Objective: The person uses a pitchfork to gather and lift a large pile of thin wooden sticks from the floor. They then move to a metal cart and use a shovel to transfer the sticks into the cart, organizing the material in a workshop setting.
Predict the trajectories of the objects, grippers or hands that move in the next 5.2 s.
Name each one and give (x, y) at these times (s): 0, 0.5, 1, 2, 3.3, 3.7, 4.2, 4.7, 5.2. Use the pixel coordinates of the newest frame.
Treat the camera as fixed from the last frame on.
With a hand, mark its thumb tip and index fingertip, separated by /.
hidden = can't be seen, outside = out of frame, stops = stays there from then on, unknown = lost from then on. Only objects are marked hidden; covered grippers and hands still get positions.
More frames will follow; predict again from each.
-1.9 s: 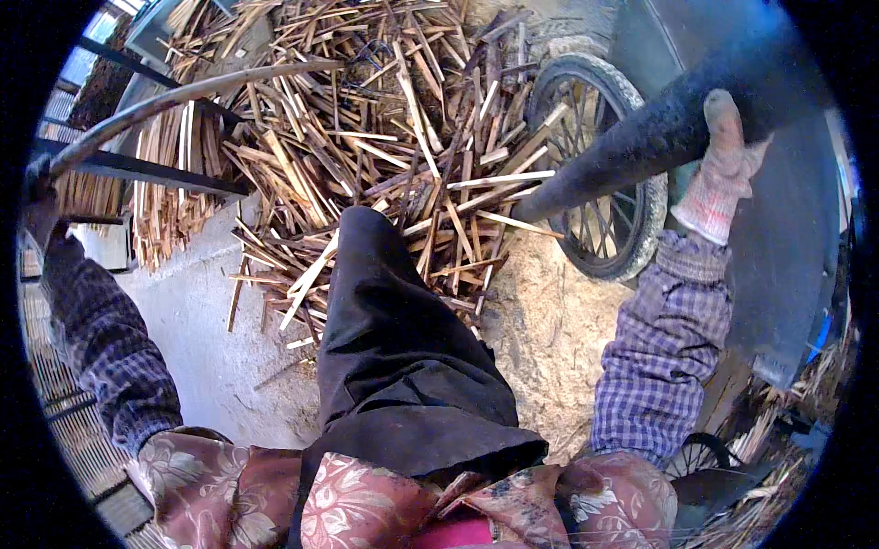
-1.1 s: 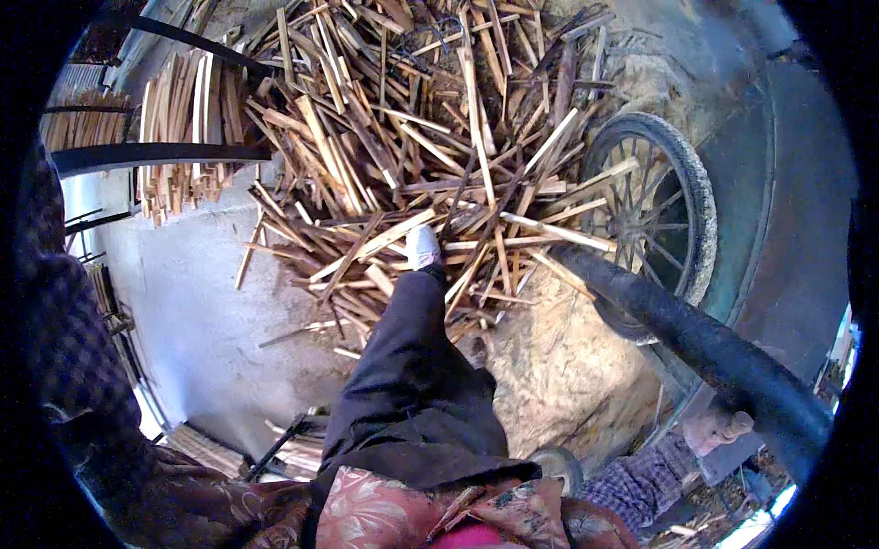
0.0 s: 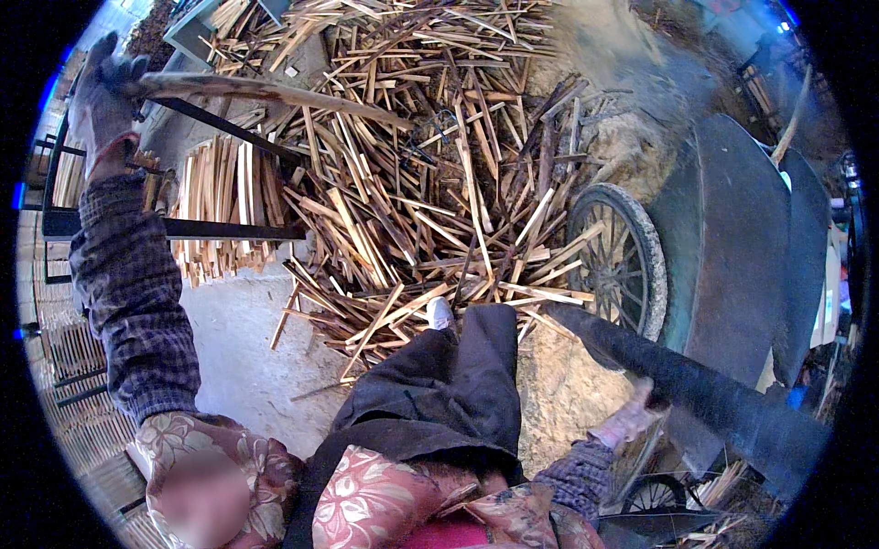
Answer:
wooden-handled pitchfork: (268, 92) (278, 129) (325, 272) (471, 166) (476, 65) (484, 67) (476, 55) outside (487, 20)
left hand: (110, 50)/(121, 39) (92, 153)/(104, 180) (235, 445)/(226, 432) (450, 218)/(444, 206) (367, 79)/(355, 83) (362, 84)/(344, 91) (349, 80)/(340, 88) (443, 65)/(435, 75) (459, 88)/(446, 101)
right hand: (654, 382)/(664, 396) (616, 381)/(629, 362) (348, 253)/(349, 274) (459, 177)/(463, 184) (502, 71)/(497, 77) (501, 79)/(498, 86) (516, 64)/(517, 70) outside (478, 15)/(482, 20)

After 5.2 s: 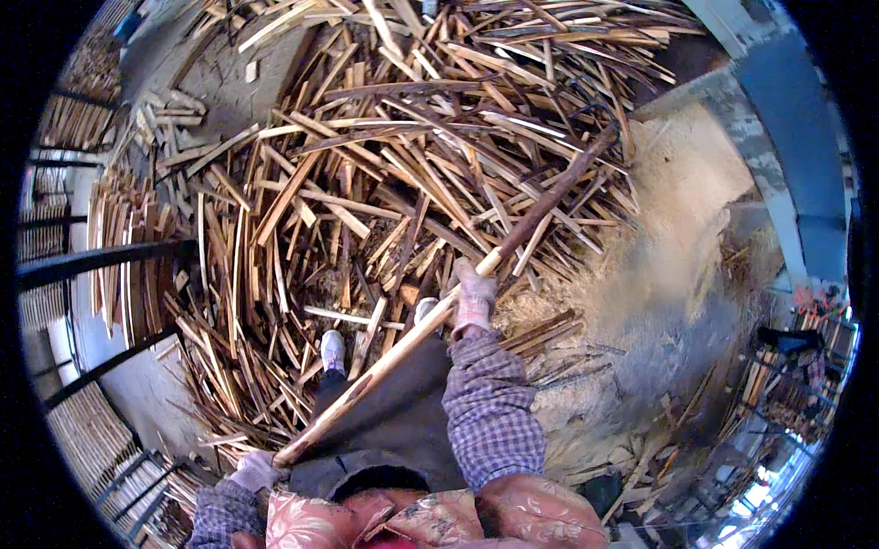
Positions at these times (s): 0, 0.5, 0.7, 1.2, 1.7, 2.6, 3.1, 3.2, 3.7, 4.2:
wooden-handled pitchfork: (460, 295) (462, 298) (456, 320) (341, 431) (405, 360) (422, 302) (340, 433) (343, 441) (386, 371) (407, 337)
pile of thin wooden sticks: (460, 144) (460, 144) (460, 144) (297, 238) (376, 197) (360, 216) (289, 280) (305, 282) (362, 258) (405, 238)
left hand: (292, 473)/(277, 465) (320, 466)/(308, 455) (330, 464)/(312, 457) (245, 518)/(240, 511) (275, 482)/(270, 476) (361, 474)/(350, 473) (281, 532)/(271, 526) (272, 545)/(264, 540) (286, 514)/(282, 511) (308, 502)/(295, 497)
right hand: (458, 264)/(460, 273) (490, 237)/(488, 246) (508, 240)/(505, 251) (350, 399)/(354, 406) (364, 351)/(376, 350) (444, 224)/(448, 230) (363, 369)/(370, 376) (340, 414)/(343, 424) (355, 371)/(365, 371) (408, 304)/(425, 309)

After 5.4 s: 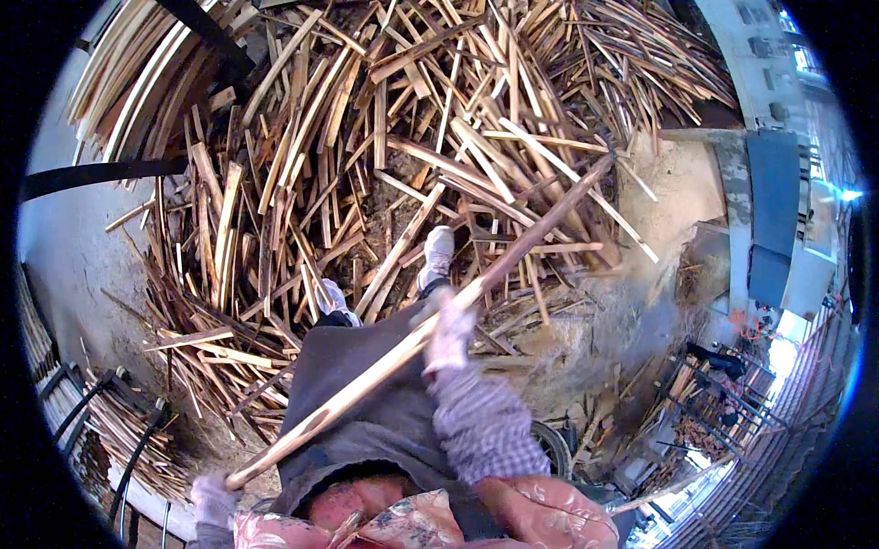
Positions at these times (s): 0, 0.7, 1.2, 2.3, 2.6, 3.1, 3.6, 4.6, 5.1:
wooden-handled pitchfork: (439, 320) (519, 229) (546, 211) (495, 248) (488, 234) (505, 217) (421, 297) (513, 244) (507, 263)
pile of thin wooden sticks: (515, 158) (532, 153) (570, 160) (479, 162) (482, 148) (520, 147) (493, 198) (496, 177) (512, 182)
left hand: (243, 492)/(230, 476) (301, 408)/(288, 385) (500, 360)/(482, 360) (381, 425)/(360, 422) (363, 406)/(346, 399) (412, 368)/(389, 367) (252, 476)/(239, 461) (423, 377)/(399, 365) (385, 417)/(355, 406)
right hand: (441, 290)/(444, 295) (526, 201)/(521, 210) (536, 192)/(531, 202) (517, 190)/(512, 196) (506, 189)/(504, 197) (515, 181)/(513, 187) (427, 261)/(425, 269) (532, 193)/(527, 200) (514, 231)/(511, 241)

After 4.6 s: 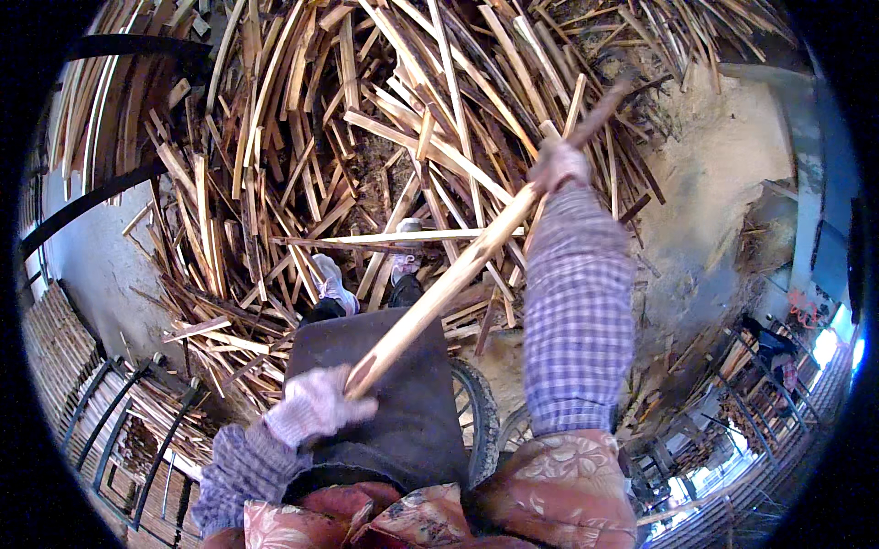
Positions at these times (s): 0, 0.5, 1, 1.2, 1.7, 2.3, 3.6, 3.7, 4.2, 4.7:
wooden-handled pitchfork: (515, 214) (505, 244) (426, 312) (400, 339) (452, 244) (421, 307) (377, 331) (364, 350) (385, 282) (359, 314)
pile of thin wooden sticks: (481, 117) (508, 121) (399, 140) (377, 143) (473, 141) (409, 161) (373, 164) (375, 179) (393, 184) (353, 172)
left hand: (373, 407)/(351, 386) (321, 452)/(295, 432) (270, 463)/(255, 445) (253, 474)/(243, 455) (283, 421)/(272, 399) (363, 393)/(360, 389) (301, 438)/(299, 426) (275, 462)/(273, 442) (288, 400)/(276, 384) (208, 451)/(197, 452)
right hand: (553, 134)/(547, 145) (524, 192)/(522, 205) (493, 226)/(488, 241) (467, 256)/(461, 267) (461, 206)/(458, 221) (486, 213)/(487, 228) (417, 269)/(416, 280) (386, 304)/(385, 311) (371, 270)/(370, 279) (377, 267)/(376, 277)

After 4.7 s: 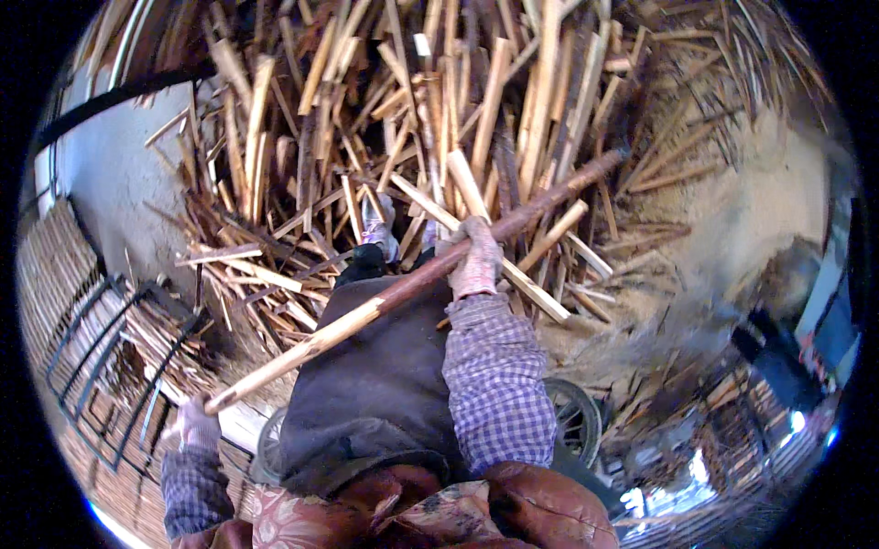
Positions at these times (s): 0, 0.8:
wooden-handled pitchfork: (439, 266) (587, 204)
pile of thin wooden sticks: (467, 110) (562, 144)
left hand: (219, 402)/(204, 401) (392, 348)/(370, 306)
right hand: (474, 219)/(469, 229) (551, 229)/(569, 204)

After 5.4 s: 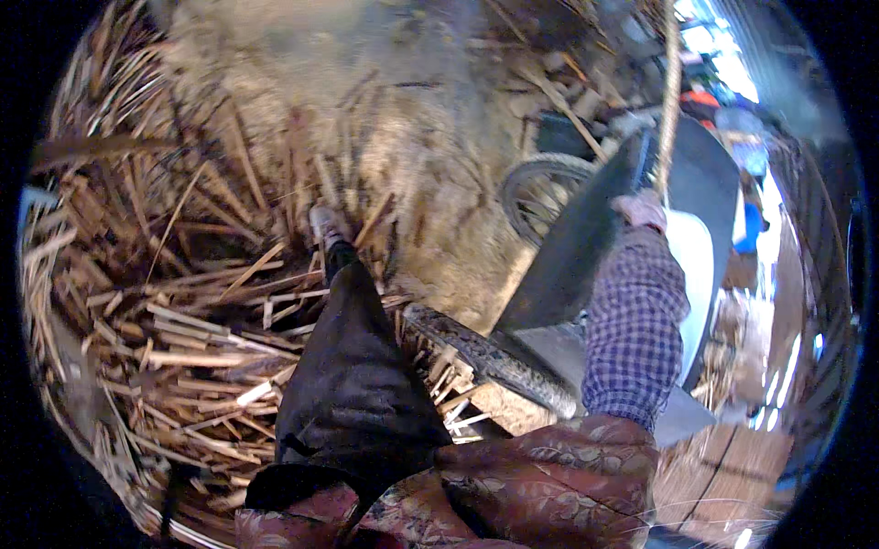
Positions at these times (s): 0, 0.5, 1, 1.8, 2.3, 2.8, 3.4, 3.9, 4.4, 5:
wooden-handled pitchfork: hidden hidden (128, 1) hidden (62, 173) (218, 154) (119, 113) (108, 79) (98, 70) (108, 63)
right hand: (617, 206)/(629, 202) (622, 223)/(648, 227) (623, 207)/(655, 209) (342, 66)/(366, 61) (101, 154)/(112, 177) (217, 180)/(225, 170) (80, 124)/(89, 124) (73, 92)/(83, 87) (81, 75)/(84, 82) (85, 71)/(90, 70)

